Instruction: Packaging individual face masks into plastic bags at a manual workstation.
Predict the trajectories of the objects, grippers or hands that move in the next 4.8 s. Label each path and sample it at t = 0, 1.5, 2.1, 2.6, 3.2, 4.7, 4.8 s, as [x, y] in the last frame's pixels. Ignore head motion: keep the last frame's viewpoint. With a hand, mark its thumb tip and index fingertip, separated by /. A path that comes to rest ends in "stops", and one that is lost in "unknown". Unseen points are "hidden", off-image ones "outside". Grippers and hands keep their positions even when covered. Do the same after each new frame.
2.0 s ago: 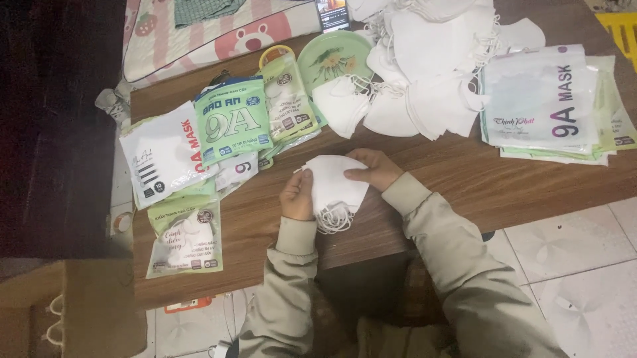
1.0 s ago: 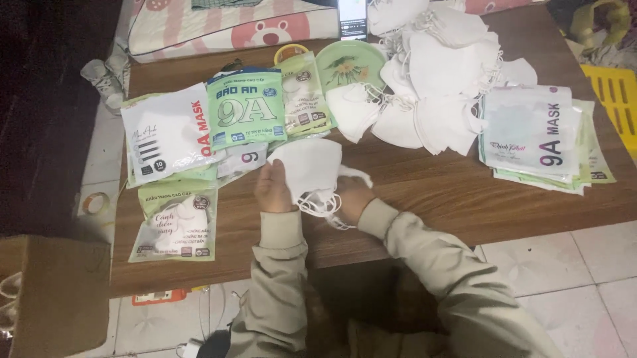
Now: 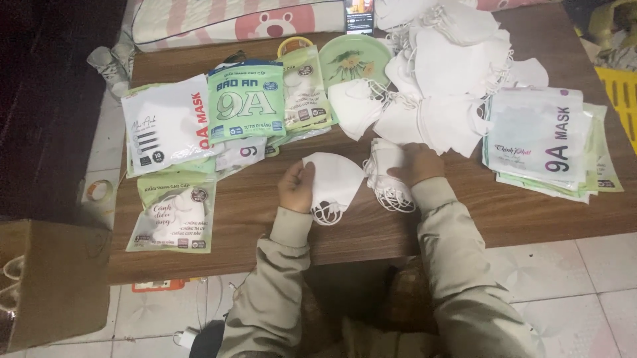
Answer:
stack of white face masks: [333, 181] [337, 181] [337, 181] [336, 181] [337, 184] [344, 188] [344, 188]
single white face mask: hidden hidden hidden [390, 160] [361, 190] hidden hidden
left hand: [307, 165]/[310, 161] [315, 166]/[317, 161] [314, 166]/[316, 161] [314, 166]/[317, 162] [322, 168]/[323, 165] [330, 176]/[330, 169] [331, 175]/[331, 169]
right hand: [388, 171]/[402, 149] [393, 167]/[398, 149] [398, 166]/[400, 152] [397, 161]/[399, 152] [365, 171]/[367, 164] [390, 172]/[401, 147] [395, 163]/[400, 152]

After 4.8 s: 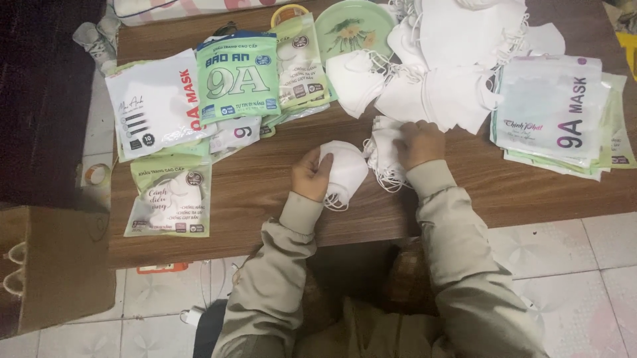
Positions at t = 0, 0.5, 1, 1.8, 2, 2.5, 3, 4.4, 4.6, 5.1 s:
single white face mask: [391, 139] [362, 169] hidden hidden hidden hidden hidden hidden hidden hidden
single white face mask: hidden hidden hidden hidden [388, 145] [366, 171] hidden hidden hidden hidden
single white face mask: hidden hidden hidden hidden hidden hidden hidden [369, 167] [358, 174] hidden
right hand: [397, 142]/[403, 129] [362, 154]/[364, 149] [350, 161]/[354, 158] [392, 152]/[407, 120] [398, 138]/[400, 130] [369, 149]/[373, 142] [363, 148]/[366, 143] [380, 147]/[378, 142] [364, 152]/[365, 146] [362, 154]/[362, 148]

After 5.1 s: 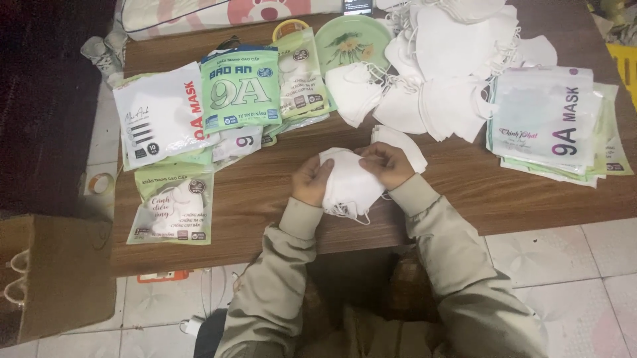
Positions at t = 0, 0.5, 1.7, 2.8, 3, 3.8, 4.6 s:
stack of white face masks: [349, 182] [351, 185] [331, 185] [331, 218] [331, 216] [340, 221] [348, 204]
left hand: [331, 161]/[328, 157] [344, 167]/[337, 158] [309, 167]/[298, 146] [292, 184]/[312, 179] [309, 177]/[316, 182] [305, 184]/[324, 184] [332, 201]/[300, 181]
right hand: [360, 162]/[360, 156] [357, 162]/[358, 158] [333, 190]/[329, 166] [345, 204]/[338, 194] [348, 207]/[342, 194] [347, 215]/[342, 201] [355, 201]/[355, 190]

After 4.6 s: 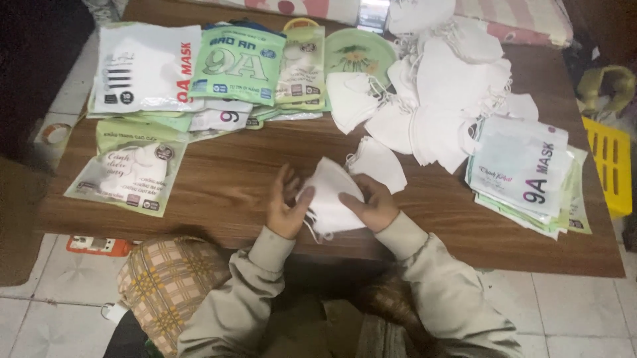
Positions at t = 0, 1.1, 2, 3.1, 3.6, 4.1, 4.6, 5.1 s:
stack of white face masks: [331, 197] [316, 217] stops
left hand: [316, 190]/[286, 164] [297, 173]/[320, 187] [296, 184]/[315, 194] [300, 180]/[316, 189] stops
right hand: [340, 195]/[341, 185] [332, 206]/[327, 196] [332, 201]/[330, 187] [327, 203]/[322, 194] [328, 204]/[326, 183] [322, 216]/[322, 196] [321, 216]/[322, 196] [322, 211]/[319, 194]

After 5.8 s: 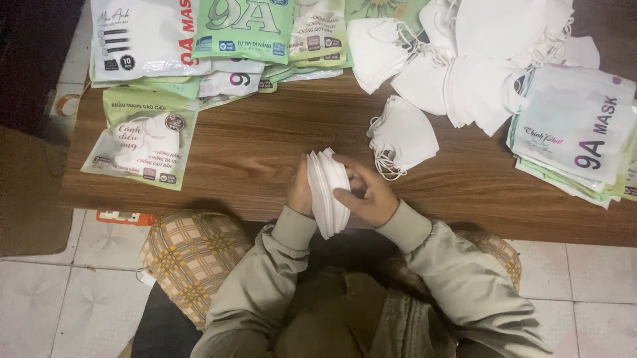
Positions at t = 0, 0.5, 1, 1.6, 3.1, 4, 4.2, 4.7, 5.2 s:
stack of white face masks: [327, 192] [329, 191] [327, 188] [329, 188] [328, 185] [354, 159] [344, 170] [334, 171] [325, 167]
left hand: [310, 151]/[326, 160] [307, 150]/[322, 159] [305, 150]/[320, 158] [306, 150]/[321, 158] [304, 149]/[319, 156] [298, 166]/[317, 157] [342, 185]/[330, 165] [323, 190]/[318, 179] [334, 177]/[327, 171]
right hand: [333, 191]/[332, 157] [328, 198]/[326, 181] [336, 189]/[330, 171] [329, 197]/[326, 173] [331, 187]/[325, 163] [381, 163]/[400, 123] [371, 179]/[386, 134] [361, 190]/[359, 149] [388, 176]/[385, 135]

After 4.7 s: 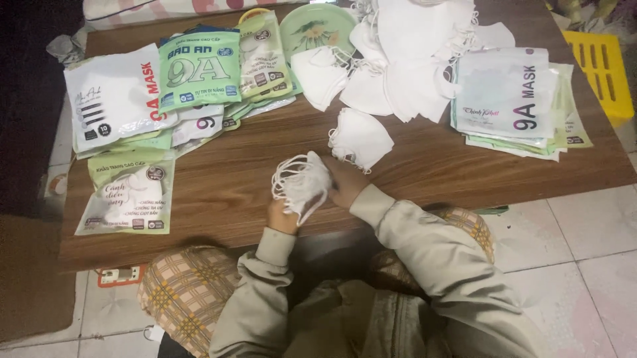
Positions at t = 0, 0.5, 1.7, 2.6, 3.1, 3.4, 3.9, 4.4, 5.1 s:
stack of white face masks: [304, 183] [295, 180] [273, 170] [261, 170] [318, 161] [344, 110] stops
white and purple 9A mask bag: [502, 91] [502, 91] [499, 86] [268, 162] [272, 164] [276, 164] [252, 183] [258, 183] [262, 178]
left hand: [302, 204]/[295, 196] [304, 187]/[297, 183] [281, 160]/[288, 174] [274, 179]/[284, 194] [316, 189]/[305, 181] [308, 192]/[287, 170] [307, 185]/[285, 166] [322, 193]/[300, 184] [315, 201]/[302, 174]
right hand: [326, 191]/[316, 158] [343, 173]/[331, 140] [481, 94]/[483, 80] [292, 119]/[273, 125] [319, 170]/[317, 157] [344, 114]/[351, 104] [343, 112]/[354, 98] stops

